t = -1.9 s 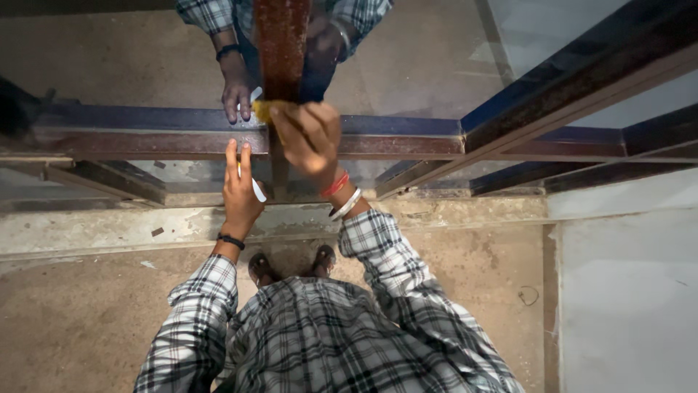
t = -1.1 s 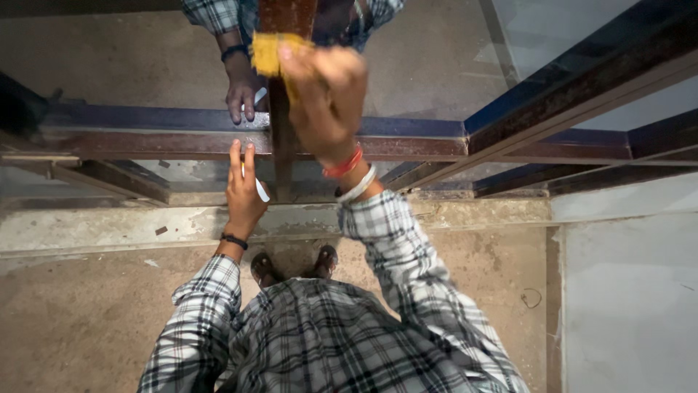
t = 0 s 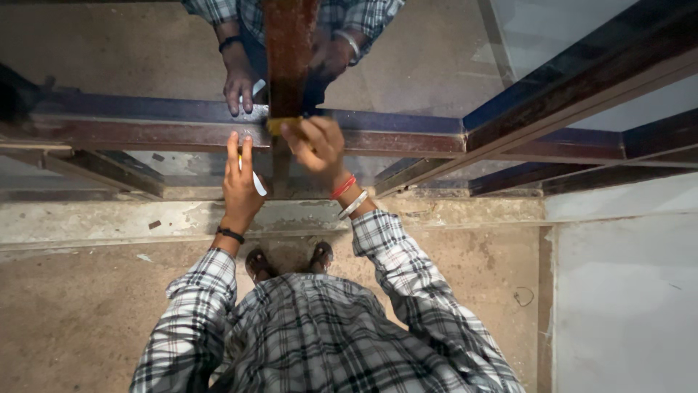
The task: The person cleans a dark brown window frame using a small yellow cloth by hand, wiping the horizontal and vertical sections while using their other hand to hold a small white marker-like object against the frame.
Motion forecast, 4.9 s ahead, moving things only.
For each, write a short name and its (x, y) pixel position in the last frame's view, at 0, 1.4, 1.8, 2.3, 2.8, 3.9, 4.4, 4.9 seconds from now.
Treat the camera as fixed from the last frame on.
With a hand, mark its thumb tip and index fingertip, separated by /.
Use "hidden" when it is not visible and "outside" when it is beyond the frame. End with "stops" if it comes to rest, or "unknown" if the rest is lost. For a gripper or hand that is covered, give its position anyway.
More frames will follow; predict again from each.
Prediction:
small yellow cloth: (280, 127) (304, 135) (303, 138) (305, 138) (310, 139) (326, 135) (334, 136) (339, 138)
right hand: (288, 131)/(285, 126) (306, 148)/(300, 132) (309, 151)/(303, 131) (309, 149)/(301, 132) (313, 148)/(307, 133) (328, 145)/(323, 131) (341, 145)/(335, 127) (343, 148)/(336, 134)

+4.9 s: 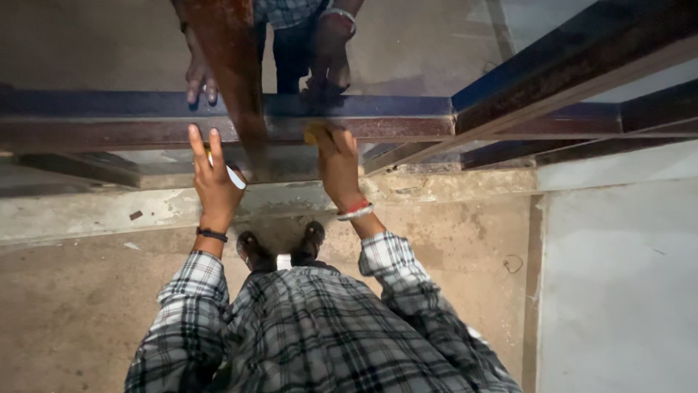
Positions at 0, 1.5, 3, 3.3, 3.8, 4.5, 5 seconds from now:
small yellow cloth: (314, 132) (334, 131) (358, 129) (362, 130) (365, 127) (371, 124) (381, 129)
right hand: (320, 143)/(310, 128) (341, 143)/(333, 128) (364, 140)/(360, 129) (369, 145)/(364, 124) (372, 141)/(367, 122) (377, 141)/(374, 118) (390, 148)/(383, 122)

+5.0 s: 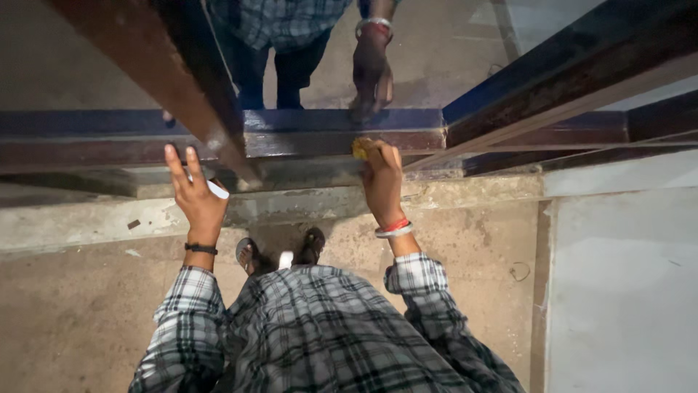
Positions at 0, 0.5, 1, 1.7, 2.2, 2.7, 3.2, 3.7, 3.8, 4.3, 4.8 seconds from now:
small yellow cloth: (362, 148) (369, 144) (374, 141) (400, 151) (410, 143) (420, 135) (426, 146) (402, 139) (399, 141) (392, 139) (387, 140)
right hand: (372, 167)/(363, 141) (378, 161)/(371, 140) (379, 159)/(375, 134) (411, 169)/(403, 145) (417, 161)/(413, 139) (423, 149)/(424, 130) (428, 162)/(429, 142) (409, 158)/(404, 136) (407, 158)/(402, 141) (397, 152)/(395, 137) (389, 156)/(389, 139)

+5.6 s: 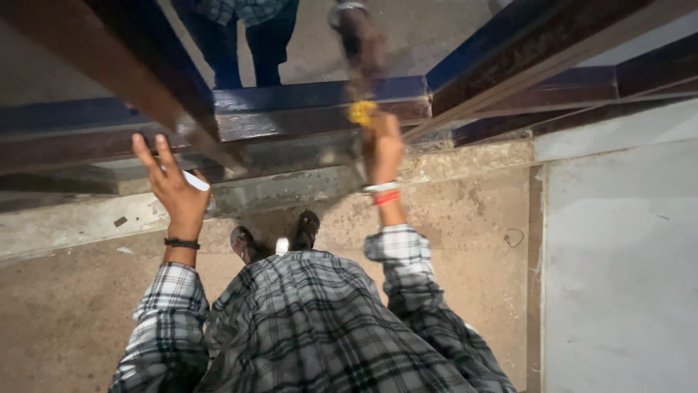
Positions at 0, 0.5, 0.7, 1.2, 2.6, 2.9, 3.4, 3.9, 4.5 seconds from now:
small yellow cloth: (363, 112) (335, 116) (382, 114) (349, 117) (316, 118) (303, 119) (271, 126) (253, 128) (240, 131)
right hand: (369, 126)/(371, 106) (339, 134)/(340, 117) (382, 130)/(383, 110) (354, 127)/(357, 117) (321, 130)/(317, 110) (311, 130)/(311, 123) (284, 142)/(271, 124) (269, 145)/(258, 127) (250, 147)/(244, 133)

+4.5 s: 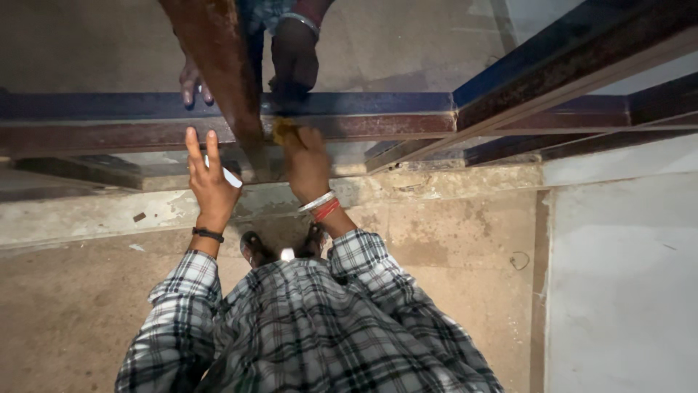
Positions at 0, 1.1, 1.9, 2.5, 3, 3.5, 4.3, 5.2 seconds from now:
small yellow cloth: (284, 131) (277, 128) (291, 130) (269, 143) (269, 143) (216, 141) (210, 134) (206, 123)
small white plastic container: (231, 178) (228, 179) (226, 180) (226, 183) (221, 184) (212, 196) (207, 198) (170, 195)
left hand: (221, 167)/(209, 133) (222, 169)/(209, 135) (219, 169)/(209, 136) (219, 170)/(209, 135) (211, 175)/(206, 136) (217, 184)/(202, 141) (210, 186)/(193, 143) (172, 186)/(159, 136)
right hand: (291, 147)/(287, 133) (282, 147)/(274, 130) (303, 144)/(291, 128) (277, 151)/(273, 135) (265, 141)/(264, 129) (228, 159)/(222, 142) (208, 155)/(204, 130) (217, 146)/(204, 120)

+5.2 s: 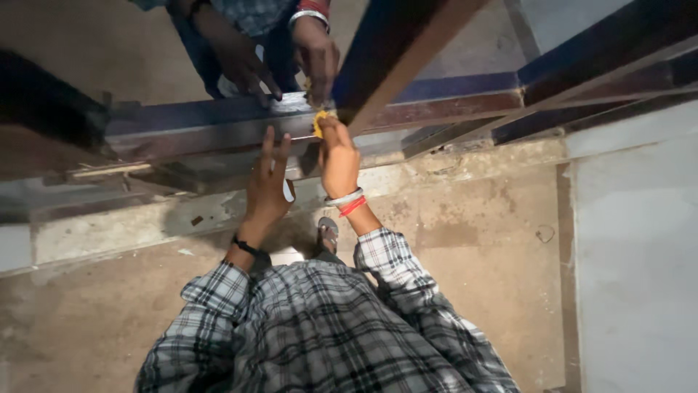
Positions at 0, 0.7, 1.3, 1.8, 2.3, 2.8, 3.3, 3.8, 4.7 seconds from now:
small yellow cloth: (322, 123) (314, 120) (340, 84) (329, 117) (335, 91) (328, 114) (338, 87) (334, 106) (324, 129)
small white plastic container: (288, 190) (261, 194) stops
left hand: (284, 182)/(286, 136) (258, 184)/(268, 142) stops
right hand: (328, 144)/(321, 121) (322, 144)/(318, 120) (342, 107)/(336, 77) (335, 134)/(326, 109) (347, 112)/(339, 83) (346, 126)/(334, 99) (345, 108)/(340, 82) (346, 126)/(338, 103) (333, 152)/(324, 131)

